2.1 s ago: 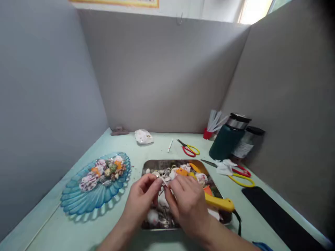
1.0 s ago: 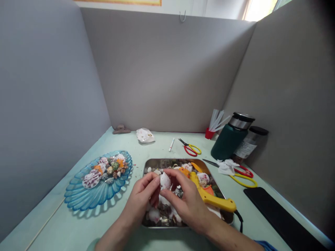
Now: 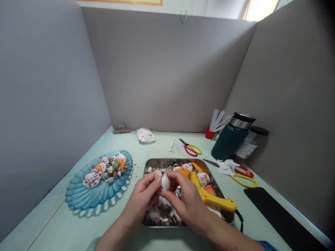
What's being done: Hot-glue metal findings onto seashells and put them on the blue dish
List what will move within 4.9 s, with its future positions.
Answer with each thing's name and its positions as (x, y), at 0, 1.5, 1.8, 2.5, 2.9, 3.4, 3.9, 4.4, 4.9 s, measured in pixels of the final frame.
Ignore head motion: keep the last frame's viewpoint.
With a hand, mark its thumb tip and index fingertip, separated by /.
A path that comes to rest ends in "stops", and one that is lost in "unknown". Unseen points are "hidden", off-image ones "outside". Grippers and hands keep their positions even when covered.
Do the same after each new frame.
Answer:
white patterned tissue pack: (146, 135) (146, 135) (146, 135) (146, 135) (146, 135) (143, 135) (133, 120) (130, 137) (130, 137)
right hand: (165, 192)/(164, 178) (176, 115)/(162, 120) (184, 118)/(166, 123) (153, 137)/(151, 136) (161, 123)/(148, 132) (144, 140)/(144, 137) (140, 121)/(140, 117) (180, 163)/(179, 168) (160, 192)/(162, 187)

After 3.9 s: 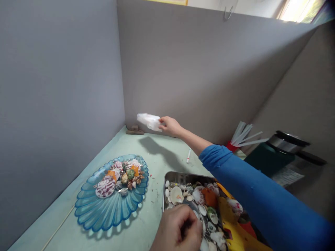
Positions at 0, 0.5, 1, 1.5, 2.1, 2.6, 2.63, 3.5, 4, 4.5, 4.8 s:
white seashell with metal clip: hidden hidden (195, 210) (195, 206) (191, 199) (190, 197) (190, 197) (192, 205) (190, 201) (191, 201) (190, 207)
white patterned tissue pack: (150, 121) (145, 140) stops
left hand: (197, 221)/(195, 237) (198, 217)/(196, 233) (198, 213)/(195, 216) (197, 209)/(192, 213) (191, 203)/(184, 196) (194, 204)/(190, 201) (194, 204)/(190, 202) (194, 205)/(193, 209) (193, 204)/(191, 196) (190, 203)/(190, 208) (187, 204)/(188, 213)
right hand: (159, 124)/(159, 120) (216, 188)/(211, 193) (196, 229)/(197, 222) (198, 222)/(193, 205) (198, 203)/(193, 212) (200, 203)/(199, 206) (201, 204)/(199, 207) (200, 210)/(198, 215) (198, 213)/(199, 216) (198, 212)/(195, 213) (195, 223)/(194, 194)

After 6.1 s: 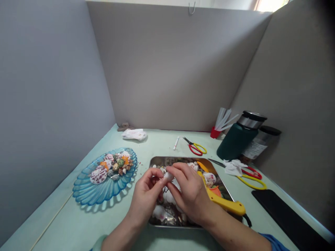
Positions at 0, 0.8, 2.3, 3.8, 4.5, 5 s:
left hand: (167, 177)/(162, 179) (167, 179)/(165, 178) (170, 183)/(168, 184) (167, 186)/(167, 182) (167, 185)/(165, 181) (166, 182)/(165, 179)
right hand: (171, 181)/(167, 169) (175, 176)/(171, 173) (172, 178)/(172, 184) (169, 180)/(175, 187) (170, 179)/(171, 183) (173, 177)/(170, 179)

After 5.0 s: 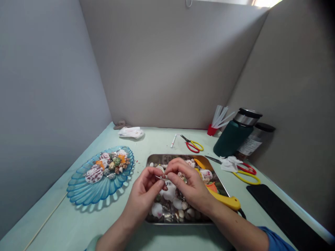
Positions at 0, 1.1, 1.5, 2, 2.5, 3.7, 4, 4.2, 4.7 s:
white seashell with metal clip: (163, 178) (162, 175) (163, 175) (163, 176) (164, 175) (161, 178) (152, 154) (114, 170) (89, 180)
left hand: (163, 180)/(162, 177) (164, 176)/(160, 172) (163, 176)/(159, 173) (164, 176)/(159, 174) (163, 176)/(159, 172) (163, 176)/(156, 171) (165, 183)/(167, 183) (170, 199)/(177, 199) (182, 208)/(187, 196)
right hand: (170, 174)/(167, 177) (169, 175)/(166, 179) (169, 176)/(166, 176) (170, 174)/(167, 178) (170, 175)/(167, 178) (168, 175)/(166, 178) (160, 154)/(160, 155) (120, 167)/(123, 170) (92, 176)/(95, 174)

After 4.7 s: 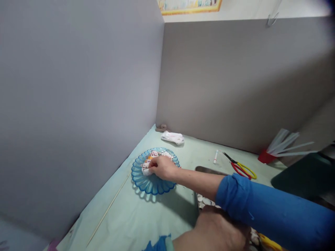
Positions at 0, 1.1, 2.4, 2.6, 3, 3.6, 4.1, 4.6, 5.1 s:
yellow hot glue gun: (268, 242) (268, 242) (268, 242) (268, 242) (276, 230) (285, 187) (268, 189) (281, 183) (270, 191)
cream scallop shell with orange marks: hidden (223, 188) (210, 183) (208, 182) (208, 179) (210, 179) (213, 181) (220, 176) (223, 176)
left hand: (249, 240)/(257, 229) (218, 188)/(220, 189) (219, 190)/(220, 191) (216, 186)/(213, 184) (218, 182)/(213, 181) (216, 179)/(211, 177) (215, 179)/(214, 182) (226, 174)/(221, 178) (226, 174)/(222, 177)
right hand: (148, 168)/(149, 167) (282, 214)/(277, 217) (227, 189)/(225, 187) (271, 212)/(266, 203) outside/(282, 231) (283, 201)/(260, 189) (261, 203)/(248, 191) (275, 196)/(258, 187) (273, 204)/(260, 198)

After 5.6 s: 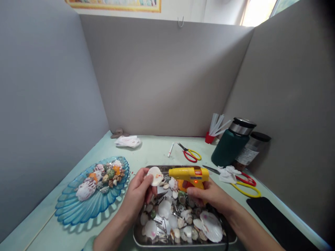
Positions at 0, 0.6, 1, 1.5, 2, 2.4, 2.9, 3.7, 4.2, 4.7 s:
yellow hot glue gun: (191, 175) (190, 177) (190, 178) (190, 179) (188, 183) (189, 180) (188, 185) (189, 179) (188, 181) (186, 184)
left hand: (154, 173)/(155, 177) (155, 174)/(155, 178) (158, 177)/(156, 177) (158, 178)/(157, 179) (156, 177)/(156, 178) (158, 180)/(158, 183) (157, 178)/(157, 181) (158, 181)/(157, 180) (158, 179)/(161, 173) (156, 177)/(160, 171)
right hand: (186, 190)/(185, 186) (187, 191)/(184, 187) (186, 193)/(184, 187) (186, 194)/(183, 187) (186, 199)/(184, 190) (186, 194)/(184, 188) (186, 199)/(183, 190) (186, 193)/(184, 187) (186, 193)/(184, 188) (186, 198)/(183, 191)

